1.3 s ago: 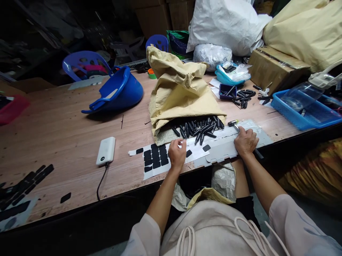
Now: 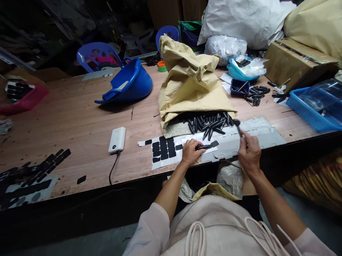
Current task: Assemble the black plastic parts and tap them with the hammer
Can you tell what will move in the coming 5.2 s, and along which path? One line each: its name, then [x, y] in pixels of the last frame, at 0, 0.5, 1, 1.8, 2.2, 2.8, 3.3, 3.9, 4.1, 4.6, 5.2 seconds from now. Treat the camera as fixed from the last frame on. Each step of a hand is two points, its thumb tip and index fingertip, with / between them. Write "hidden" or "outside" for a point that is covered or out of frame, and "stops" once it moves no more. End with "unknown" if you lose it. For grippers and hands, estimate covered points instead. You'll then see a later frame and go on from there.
small hammer: [242, 137] [215, 155] [233, 144] [252, 134] [252, 135] [252, 135] [250, 132] [213, 154] [219, 153] [250, 131] [251, 134]
black plastic part: hidden hidden hidden hidden [189, 125] [204, 146] [203, 147] [201, 146] [204, 145] [204, 146] [207, 171]
left hand: [203, 150]/[203, 147] [204, 149]/[203, 147] [204, 149]/[203, 147] [211, 176]/[211, 167] [191, 129]/[189, 131] [202, 148]/[203, 146] [203, 148]/[203, 146] [204, 148]/[204, 146] [204, 148]/[204, 145] [204, 149]/[204, 145] [209, 174]/[208, 167]
right hand: [241, 138]/[238, 129] [216, 156]/[209, 149] [235, 146]/[231, 137] [251, 132]/[250, 128] [250, 133]/[250, 128] [250, 133]/[249, 128] [250, 134]/[248, 128] [216, 155]/[207, 148] [220, 154]/[214, 147] [250, 133]/[248, 127] [249, 132]/[247, 126]

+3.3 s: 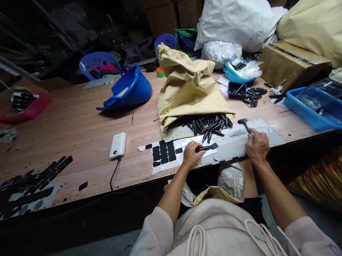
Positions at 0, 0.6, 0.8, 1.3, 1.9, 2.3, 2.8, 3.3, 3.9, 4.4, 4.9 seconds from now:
small hammer: [250, 133] [213, 156] [219, 154] [250, 131] [251, 134] [250, 134] [249, 134] [241, 135] [216, 155] [240, 135] [252, 134]
black plastic part: [203, 149] [201, 148] [204, 147] [204, 148] [208, 173] hidden hidden hidden hidden hidden hidden
black plastic part: hidden hidden hidden hidden hidden [192, 130] [198, 145] [202, 148] stops
left hand: [203, 151]/[203, 148] [204, 150]/[204, 148] [204, 150]/[204, 147] [205, 151]/[204, 147] [210, 176]/[209, 169] [194, 132]/[193, 132] [198, 147]/[198, 145] [201, 151]/[201, 148] stops
right hand: [249, 135]/[248, 129] [216, 157]/[207, 150] [220, 156]/[213, 149] [249, 133]/[247, 128] [248, 132]/[247, 127] [248, 132]/[246, 127] [247, 133]/[246, 127] [240, 137]/[238, 129] [217, 155]/[211, 148] [242, 139]/[239, 132] [250, 133]/[249, 128]

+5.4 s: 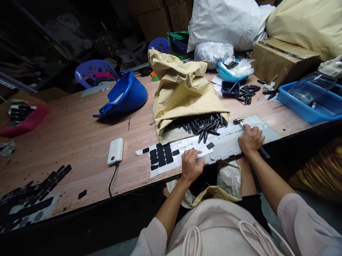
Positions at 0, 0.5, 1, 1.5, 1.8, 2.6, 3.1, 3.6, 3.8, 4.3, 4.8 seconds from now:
small hammer: [247, 132] [247, 133] [245, 130] [214, 155] [216, 154] [248, 130] [247, 130] [246, 131] [247, 131] [218, 150] [215, 155]
black plastic part: hidden [197, 138] [199, 149] [198, 150] [199, 149] [200, 149] [204, 168] hidden hidden hidden hidden
black plastic part: hidden hidden hidden hidden hidden hidden hidden [200, 141] [199, 148] stops
left hand: [202, 158]/[202, 154] [198, 141]/[197, 140] [199, 150]/[199, 147] [200, 152]/[200, 148] [199, 152]/[201, 148] [201, 152]/[201, 149] [207, 169]/[206, 164] [200, 143]/[199, 143] [198, 151]/[198, 148] [200, 151]/[201, 147] [199, 150]/[201, 147]
right hand: [245, 131]/[244, 126] [245, 131]/[244, 126] [244, 130]/[243, 125] [215, 158]/[206, 150] [218, 156]/[209, 148] [245, 128]/[243, 123] [244, 129]/[242, 124] [244, 130]/[242, 124] [245, 128]/[243, 123] [220, 150]/[214, 143] [217, 156]/[207, 149]

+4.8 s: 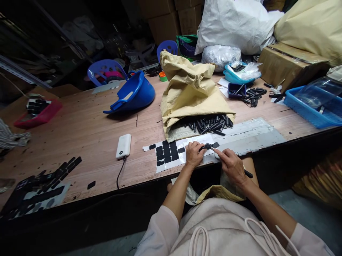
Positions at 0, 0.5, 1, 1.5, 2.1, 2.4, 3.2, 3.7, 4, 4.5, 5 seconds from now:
small hammer: [220, 154] [239, 139] [251, 134] [251, 134] [251, 134] [251, 134] [216, 152] [220, 152] [245, 131] [250, 131] [251, 130]
black plastic part: [205, 147] [205, 148] [208, 154] hidden hidden hidden hidden hidden hidden hidden hidden
black plastic part: hidden hidden hidden hidden [208, 137] [203, 148] [202, 147] [203, 147] [204, 147] [205, 153] hidden
left hand: [204, 149]/[205, 146] [205, 151]/[204, 147] [208, 156]/[208, 153] [214, 158]/[213, 151] [209, 139]/[210, 136] [203, 150]/[204, 147] [205, 149]/[204, 146] [204, 149]/[205, 146] [205, 150]/[205, 146] [207, 154]/[206, 152] [197, 138]/[198, 139]
right hand: [222, 156]/[212, 149] [239, 139]/[235, 132] [248, 132]/[246, 127] [248, 132]/[246, 127] [248, 132]/[246, 127] [249, 131]/[247, 127] [218, 154]/[209, 147] [221, 153]/[214, 147] [245, 132]/[242, 127] [249, 128]/[247, 124] [248, 129]/[247, 124]

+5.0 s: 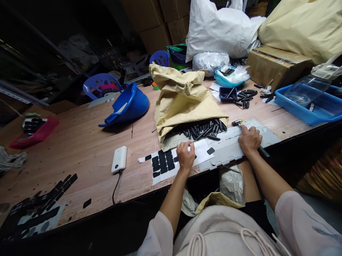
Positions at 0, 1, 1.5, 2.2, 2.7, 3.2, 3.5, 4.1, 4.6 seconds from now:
small hammer: [246, 132] [246, 133] [214, 153] [215, 159] [244, 138] [243, 138] [243, 138] [243, 138] [237, 137]
black plastic part: hidden [199, 153] [199, 154] [199, 153] [200, 153] [209, 180] hidden hidden hidden
left hand: [192, 145]/[194, 145] [199, 156]/[199, 153] [200, 156]/[200, 152] [200, 156]/[200, 153] [201, 156]/[199, 153] [209, 183]/[209, 178] [209, 154]/[211, 149] [199, 152]/[200, 149] [199, 152]/[199, 148]
right hand: [243, 131]/[241, 126] [243, 130]/[242, 126] [215, 152]/[209, 146] [215, 158]/[207, 151] [241, 135]/[239, 131] [241, 135]/[239, 131] [240, 136]/[239, 131] [240, 136]/[239, 131] [235, 136]/[233, 131]

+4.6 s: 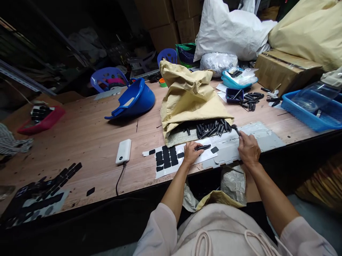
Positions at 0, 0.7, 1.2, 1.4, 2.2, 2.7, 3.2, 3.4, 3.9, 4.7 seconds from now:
small hammer: [241, 137] [215, 151] [236, 141] [238, 143] [238, 145] [238, 145] [233, 142] [216, 153] [213, 154] [230, 144]
black plastic part: hidden hidden hidden hidden [204, 135] [204, 138] [203, 149] stops
left hand: [202, 150]/[203, 147] [203, 150]/[203, 147] [203, 151]/[203, 147] [203, 150]/[203, 147] [204, 140]/[203, 137] [202, 141]/[202, 139] [202, 152]/[202, 149] stops
right hand: [239, 137]/[238, 131] [214, 152]/[209, 146] [233, 140]/[231, 135] [236, 141]/[234, 137] [235, 142]/[233, 138] [235, 142]/[233, 138] [232, 143]/[229, 137] [216, 152]/[211, 146] [212, 154]/[206, 148] [230, 145]/[227, 139]

